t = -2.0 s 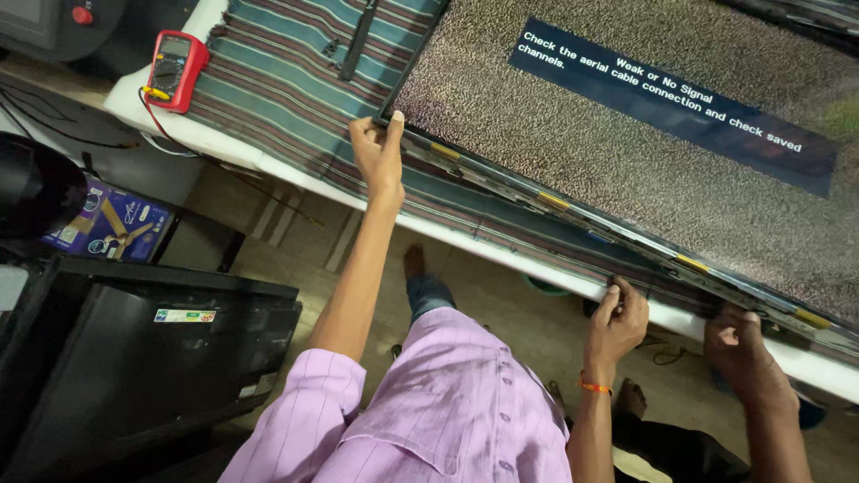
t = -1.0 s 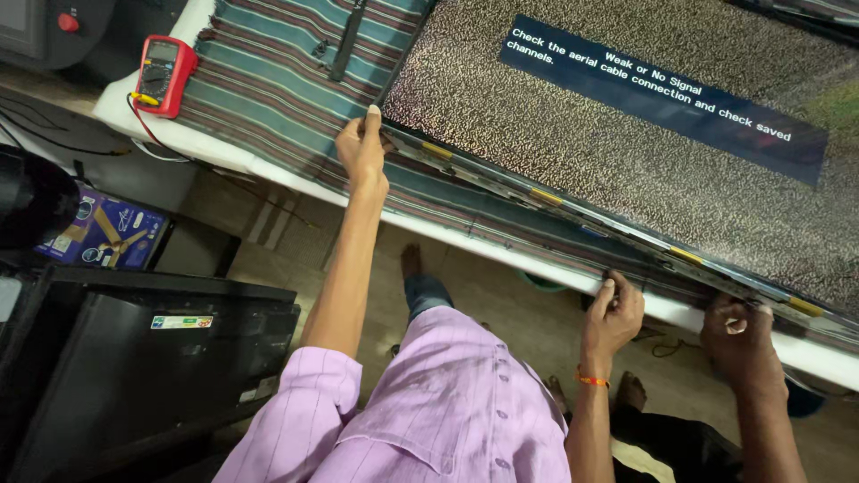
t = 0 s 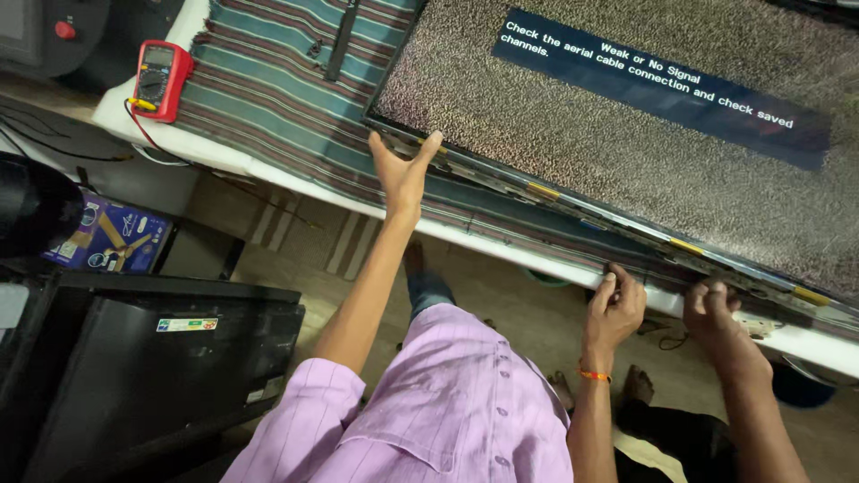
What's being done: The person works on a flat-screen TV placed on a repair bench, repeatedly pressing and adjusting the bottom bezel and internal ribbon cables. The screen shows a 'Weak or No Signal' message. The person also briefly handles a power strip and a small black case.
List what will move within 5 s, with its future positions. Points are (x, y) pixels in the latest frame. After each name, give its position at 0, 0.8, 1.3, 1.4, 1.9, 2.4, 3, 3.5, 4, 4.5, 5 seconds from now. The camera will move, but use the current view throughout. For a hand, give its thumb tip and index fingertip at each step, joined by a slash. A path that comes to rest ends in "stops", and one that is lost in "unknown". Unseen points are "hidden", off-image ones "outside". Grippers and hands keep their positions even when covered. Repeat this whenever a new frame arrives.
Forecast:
left hand: (440, 136)/(384, 122) (428, 130)/(392, 129) (448, 141)/(380, 125) (452, 139)/(374, 125) (450, 161)/(383, 123) (435, 151)/(393, 131) (407, 150)/(386, 133) (352, 214)/(346, 210) (347, 131)/(346, 126) (381, 114)/(398, 123) (385, 119)/(401, 132)
right hand: (612, 275)/(612, 266) (617, 277)/(616, 267) (617, 277)/(617, 268) (618, 276)/(617, 267) (622, 276)/(623, 270) (623, 275)/(624, 269) (621, 275)/(621, 267) (590, 296)/(594, 280) (464, 235)/(472, 205) (426, 209)/(434, 188) (423, 213)/(430, 201)

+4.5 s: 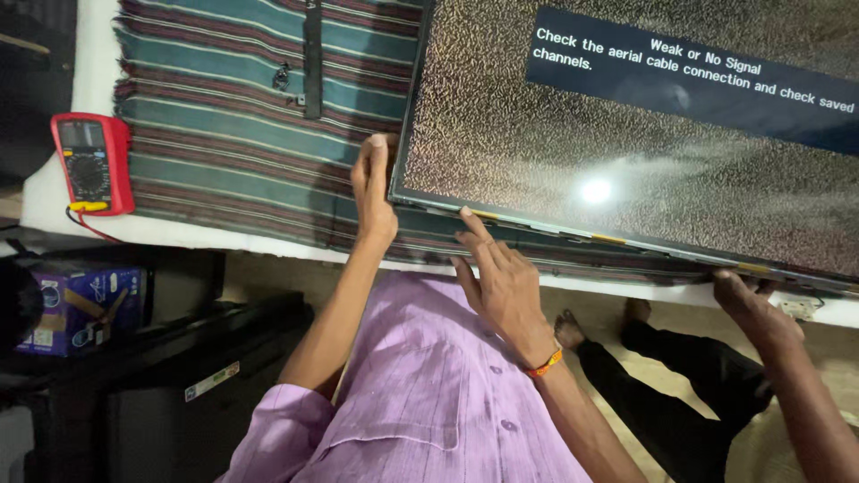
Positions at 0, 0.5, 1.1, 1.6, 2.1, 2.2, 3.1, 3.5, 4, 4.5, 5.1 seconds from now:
left hand: (373, 143)/(392, 144) (379, 147)/(398, 155) (385, 152)/(401, 161) (387, 150)/(403, 169) (383, 156)/(399, 160) (384, 159)/(398, 158) (387, 152)/(396, 164) (414, 130)/(406, 154) (415, 132)/(402, 155) (405, 130)/(403, 148) (393, 126)/(392, 146)
right hand: (458, 259)/(464, 238) (454, 261)/(459, 247) (455, 261)/(464, 258) (455, 261)/(460, 254) (456, 260)/(459, 253) (460, 260)/(462, 254) (486, 258)/(488, 253) (487, 257)/(491, 254) (488, 258)/(490, 248) (494, 264)/(495, 253) (560, 271)/(607, 249)

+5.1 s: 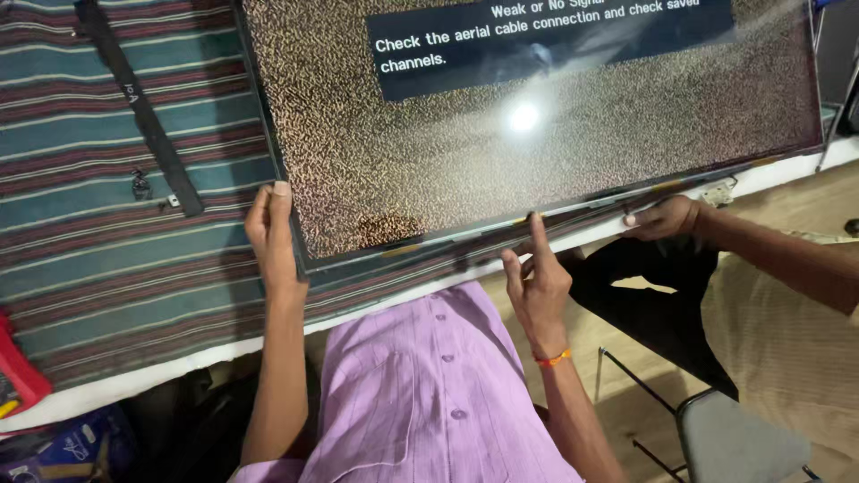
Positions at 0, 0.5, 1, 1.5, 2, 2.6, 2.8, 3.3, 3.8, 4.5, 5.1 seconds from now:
left hand: (282, 187)/(291, 206) (276, 187)/(292, 203) (264, 194)/(281, 198) (240, 268)/(230, 272) (265, 274)/(233, 277) (264, 279)/(227, 281) (262, 282)/(226, 281) (255, 281)/(225, 285) (262, 284)/(229, 285) (259, 283)/(231, 286) (261, 282)/(233, 279)
right hand: (505, 250)/(537, 215) (478, 259)/(507, 221) (508, 253)/(527, 217) (522, 251)/(537, 216) (612, 213)/(649, 183) (603, 219)/(634, 190) (619, 217)/(656, 188) (632, 210)/(662, 188) (648, 212)/(680, 182) (633, 216)/(672, 186) (625, 221)/(603, 222)

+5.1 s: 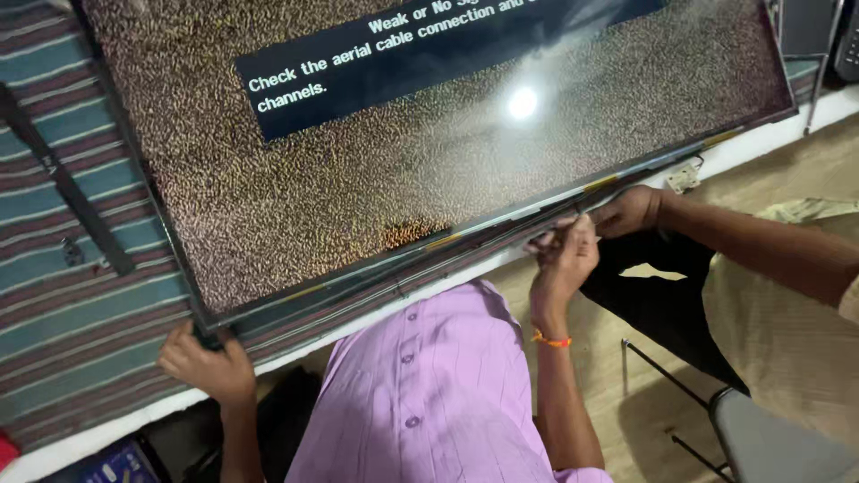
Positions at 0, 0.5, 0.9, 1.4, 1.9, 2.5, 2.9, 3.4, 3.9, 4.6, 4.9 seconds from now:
paintbrush with red handle: hidden hidden hidden hidden hidden outside outside (519, 374) (227, 327) (208, 294) (202, 297)
left hand: (221, 324)/(194, 324) (269, 313)/(271, 299) (255, 314)/(282, 291) (236, 317)/(275, 298) (244, 306)/(282, 294) (355, 279)/(367, 287) (345, 313)/(350, 315) (411, 383)/(415, 368) (256, 327)/(272, 327) (237, 325)/(203, 319) (237, 322)/(203, 324)
right hand: (584, 219)/(563, 223) (528, 231)/(523, 214) (518, 221)/(517, 221) (511, 225)/(510, 223) (512, 214)/(512, 214) (501, 333)/(501, 335) (483, 414)/(499, 417) (484, 408)/(505, 395) (434, 360)/(443, 341) (593, 203)/(572, 227) (590, 200)/(568, 214)

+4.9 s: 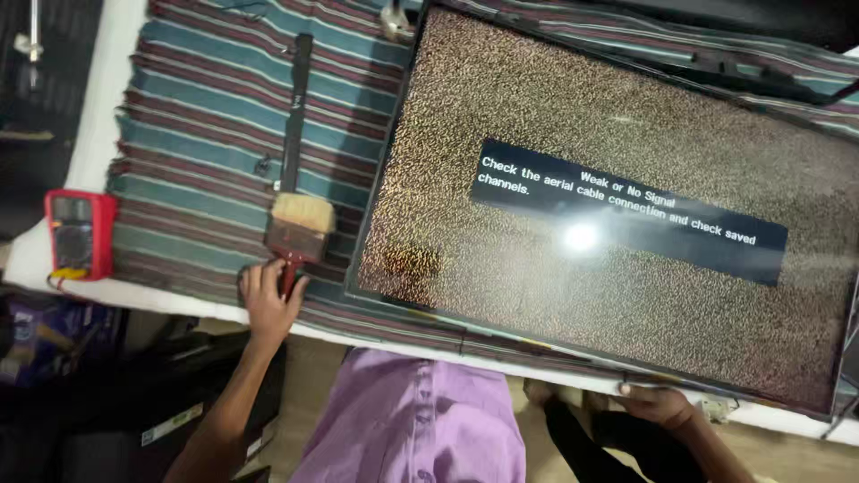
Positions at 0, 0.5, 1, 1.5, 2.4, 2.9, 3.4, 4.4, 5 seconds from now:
paintbrush with red handle: (295, 243) (297, 233) (292, 223) (294, 240) (286, 294) stops
left hand: (304, 278)/(283, 263) (311, 268)/(284, 252) (306, 243)/(285, 234) (305, 243)/(281, 238) (398, 292)/(391, 290) (398, 298)/(392, 296) (398, 302)/(393, 298) (386, 303)/(384, 297) (384, 300)/(381, 294)
right hand: (618, 366)/(596, 366) (628, 348)/(603, 350) (582, 416)/(574, 424) (562, 402)/(551, 387) (511, 312)/(507, 309) (509, 315)/(507, 312) (507, 314)/(505, 314) (490, 323)/(491, 323) (488, 323)/(490, 324)

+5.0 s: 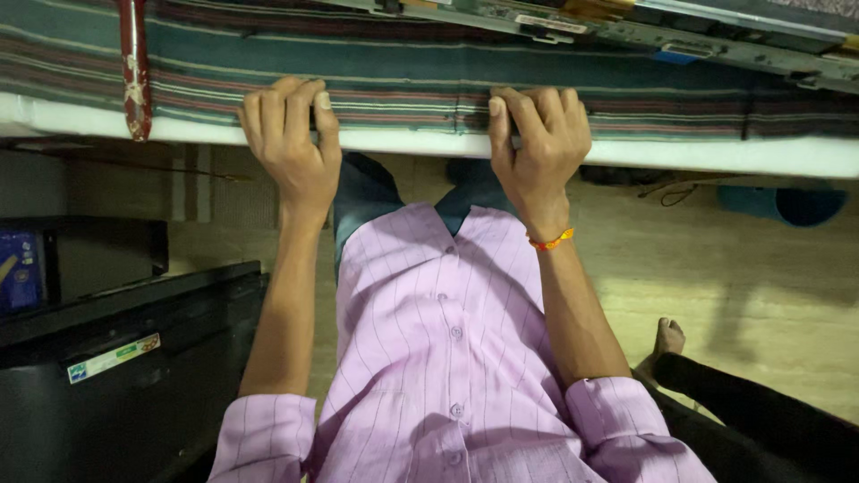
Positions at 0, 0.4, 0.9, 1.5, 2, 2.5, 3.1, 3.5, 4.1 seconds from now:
left hand: (325, 93)/(321, 86) (322, 97)/(313, 88) (318, 94)/(310, 91) (371, 95)/(353, 83) (371, 99)/(355, 88) (371, 98)/(354, 84) (358, 101)/(344, 88) (349, 100)/(337, 86) (348, 101)/(337, 88)
right hand: (496, 95)/(499, 96) (489, 98)/(494, 95) (481, 100)/(487, 95) (629, 87)/(644, 78) (645, 84)/(648, 74) (635, 93)/(640, 78) (618, 97)/(629, 76) (618, 98)/(624, 93) (799, 116)/outside

